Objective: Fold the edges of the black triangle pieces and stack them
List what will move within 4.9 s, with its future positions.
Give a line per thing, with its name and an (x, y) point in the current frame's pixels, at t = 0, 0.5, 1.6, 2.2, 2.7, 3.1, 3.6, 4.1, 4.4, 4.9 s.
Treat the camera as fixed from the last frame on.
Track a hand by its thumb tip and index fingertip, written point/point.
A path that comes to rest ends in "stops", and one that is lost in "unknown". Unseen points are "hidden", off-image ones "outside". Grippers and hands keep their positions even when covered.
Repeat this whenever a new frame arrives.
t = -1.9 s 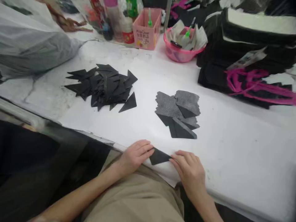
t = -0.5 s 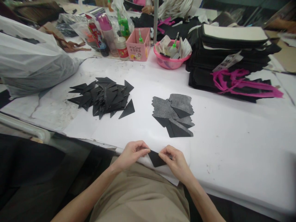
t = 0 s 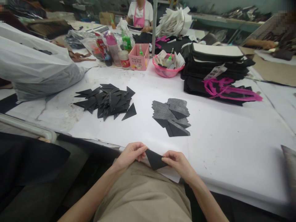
black triangle piece: (155, 160) (146, 159) (145, 154) (117, 120) stops
black triangle piece: (177, 129) (177, 129) (177, 129) (177, 129) (176, 128) (177, 128) (196, 128) (162, 152) (161, 151) (158, 151)
left hand: (147, 147)/(146, 153) (152, 159)/(153, 157) (152, 150)/(151, 150) (127, 124)/(128, 121) (156, 139)/(159, 137) (171, 144)/(173, 136) (167, 140)/(170, 136) (155, 149)/(154, 150) (154, 147)/(153, 151) (153, 147)/(153, 147)
right hand: (161, 158)/(162, 161) (153, 161)/(156, 164) (157, 153)/(158, 160) (180, 131)/(184, 126) (175, 131)/(179, 127) (184, 133)/(180, 125) (201, 133)/(201, 126) (170, 155)/(165, 151) (163, 149)/(162, 146) (158, 146)/(159, 147)

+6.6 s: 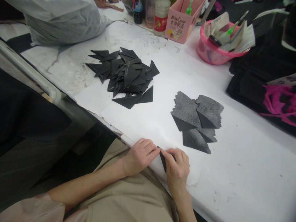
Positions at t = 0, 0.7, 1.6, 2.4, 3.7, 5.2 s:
left hand: (157, 153)/(161, 150) (156, 153)/(161, 149) (157, 155)/(161, 150) (151, 151)/(158, 146) (156, 156)/(162, 150) (165, 163)/(173, 159)
right hand: (166, 154)/(162, 151) (166, 154)/(162, 151) (169, 155)/(165, 152) (165, 153)/(162, 151) (174, 162)/(171, 154) (182, 170)/(177, 164)

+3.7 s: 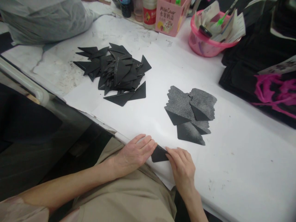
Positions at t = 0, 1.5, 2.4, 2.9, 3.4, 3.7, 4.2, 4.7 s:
left hand: (151, 151)/(157, 144) (160, 157)/(167, 152) (162, 159)/(172, 155) (164, 160)/(173, 157) (164, 160)/(174, 157) (165, 160)/(174, 156) (164, 161)/(173, 158) (165, 163)/(174, 158)
right hand: (169, 155)/(166, 148) (177, 162)/(172, 157) (180, 163)/(174, 158) (181, 164)/(177, 159) (182, 165)/(176, 159) (182, 165)/(177, 159) (180, 165)/(176, 158) (178, 163)/(176, 156)

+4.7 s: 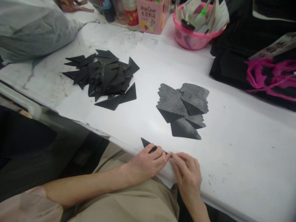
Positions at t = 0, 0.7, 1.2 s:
left hand: (162, 161)/(170, 155) (137, 146)/(145, 140) (137, 146)/(143, 139)

